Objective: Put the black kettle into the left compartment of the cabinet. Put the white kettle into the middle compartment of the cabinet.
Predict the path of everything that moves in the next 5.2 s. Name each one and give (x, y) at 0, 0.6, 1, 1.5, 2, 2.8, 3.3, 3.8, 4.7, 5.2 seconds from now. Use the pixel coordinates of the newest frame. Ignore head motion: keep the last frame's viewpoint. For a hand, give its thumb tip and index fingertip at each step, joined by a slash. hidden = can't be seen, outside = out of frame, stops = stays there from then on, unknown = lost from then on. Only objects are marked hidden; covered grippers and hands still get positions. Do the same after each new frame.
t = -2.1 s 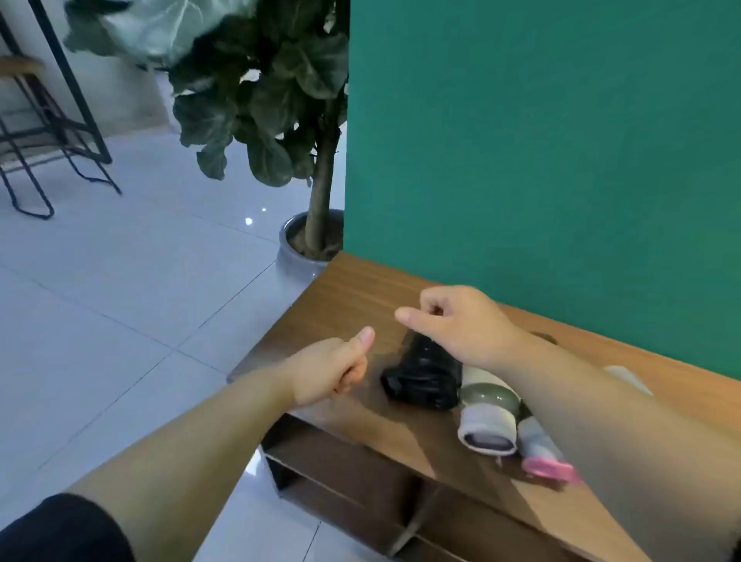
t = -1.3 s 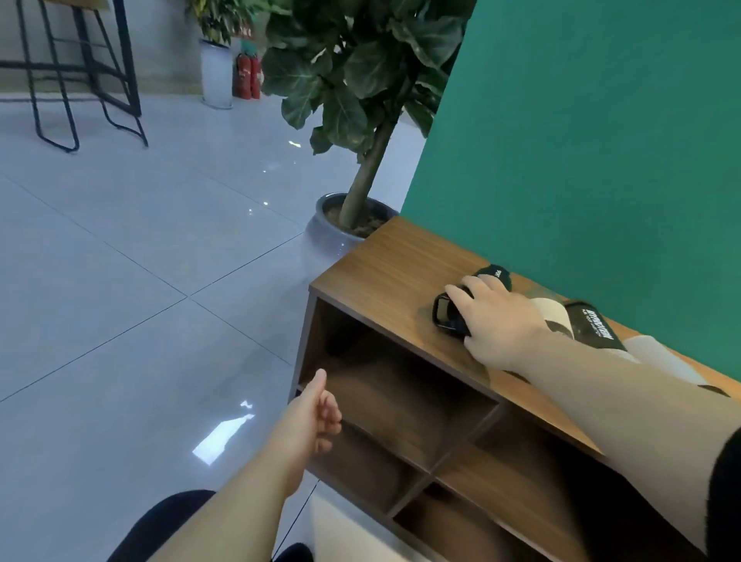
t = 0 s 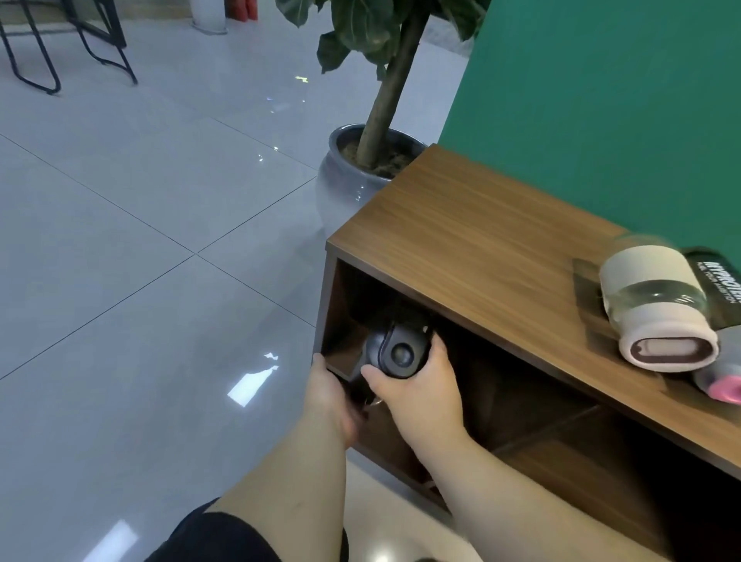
black bottle with loop handle: (391, 352) (377, 337) (374, 332) (373, 342) stops
glass bottle with white lid and sleeve: (655, 301) (655, 301) (655, 301) (655, 301) (655, 301) (607, 287) (473, 415) (463, 407) (455, 384) (457, 385)
left hand: (322, 351)/(356, 368) (309, 348)/(329, 370) (306, 338)/(329, 359) (307, 333)/(331, 353) (349, 352)/(363, 377) (380, 384)/(410, 398) (402, 376)/(441, 389) (427, 395)/(447, 406) (404, 361)/(431, 395) (408, 362)/(429, 397)
right hand: (356, 373)/(421, 325) (356, 339)/(414, 311) (350, 337)/(410, 312) (352, 357)/(426, 315) (552, 349)/(585, 315) (617, 348)/(676, 293) (509, 468)/(524, 373) (450, 406)/(501, 368) (443, 385)/(471, 356) (439, 393)/(482, 353)

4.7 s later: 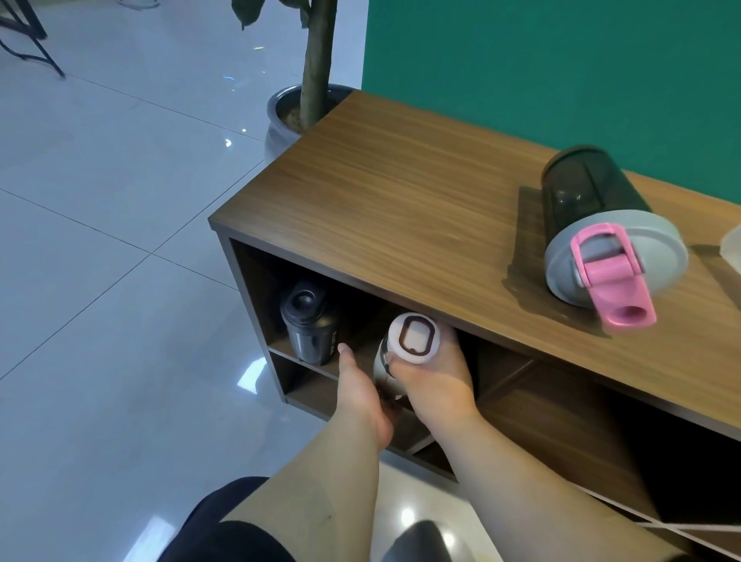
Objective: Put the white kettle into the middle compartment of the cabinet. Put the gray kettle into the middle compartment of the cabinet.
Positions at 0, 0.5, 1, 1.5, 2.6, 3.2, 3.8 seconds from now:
dark shaker with gray and pink lid: (602, 229) (602, 229) (602, 229) (547, 216) (509, 424) (508, 408) (524, 408)
left hand: (347, 337)/(388, 366) (352, 338)/(387, 369) (375, 359)/(397, 379) (384, 413)/(417, 428) (540, 430)/(575, 457) (506, 414)/(524, 416) (500, 418)/(525, 432)
right hand: (384, 358)/(412, 322) (379, 367)/(426, 317) (540, 404)/(563, 361) (590, 311)/(645, 218) (564, 504)/(633, 417) (541, 432)/(575, 399) (564, 450)/(605, 402)

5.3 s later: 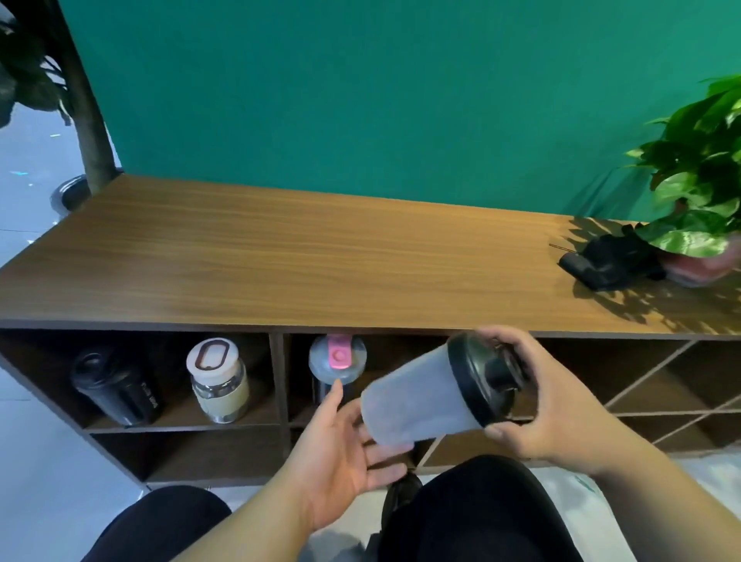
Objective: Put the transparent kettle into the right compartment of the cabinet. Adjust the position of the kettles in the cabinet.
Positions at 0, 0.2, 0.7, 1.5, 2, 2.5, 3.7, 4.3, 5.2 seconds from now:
translucent shaker with black lid: (440, 390) (427, 417) (418, 392) (409, 389) (408, 387) (412, 386) (427, 382) stops
left hand: (340, 384)/(387, 404) (385, 394)/(411, 412) (389, 398)/(415, 415) (390, 398)/(403, 403) (390, 404)/(402, 414) (399, 371)/(384, 359) (315, 361)/(301, 350) (320, 368)/(313, 352) (176, 365)/(173, 363)
right hand: (475, 438)/(468, 333) (452, 458)/(447, 347) (413, 397)/(436, 341) (407, 390)/(414, 353) (403, 396)/(413, 349) (418, 395)/(422, 356) (367, 353)/(356, 339) (363, 353)/(358, 334) (220, 385)/(228, 359)

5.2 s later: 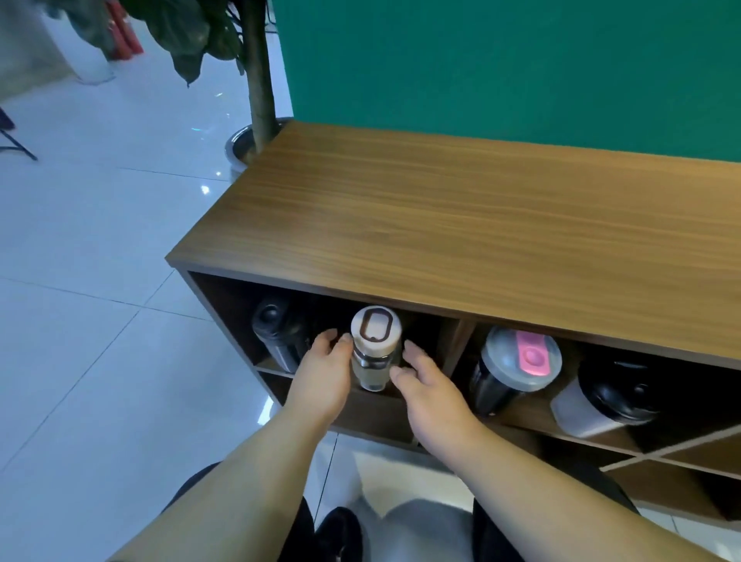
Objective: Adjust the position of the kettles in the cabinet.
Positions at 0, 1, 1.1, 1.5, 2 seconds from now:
left hand: (346, 332)/(338, 325) (298, 340)/(306, 343) (260, 345)/(267, 353) (243, 328)/(248, 322) (248, 329)/(262, 328)
right hand: (389, 363)/(395, 334) (343, 353)/(345, 308) (313, 352)/(315, 312) (304, 314)/(317, 295) (303, 319)/(314, 298)

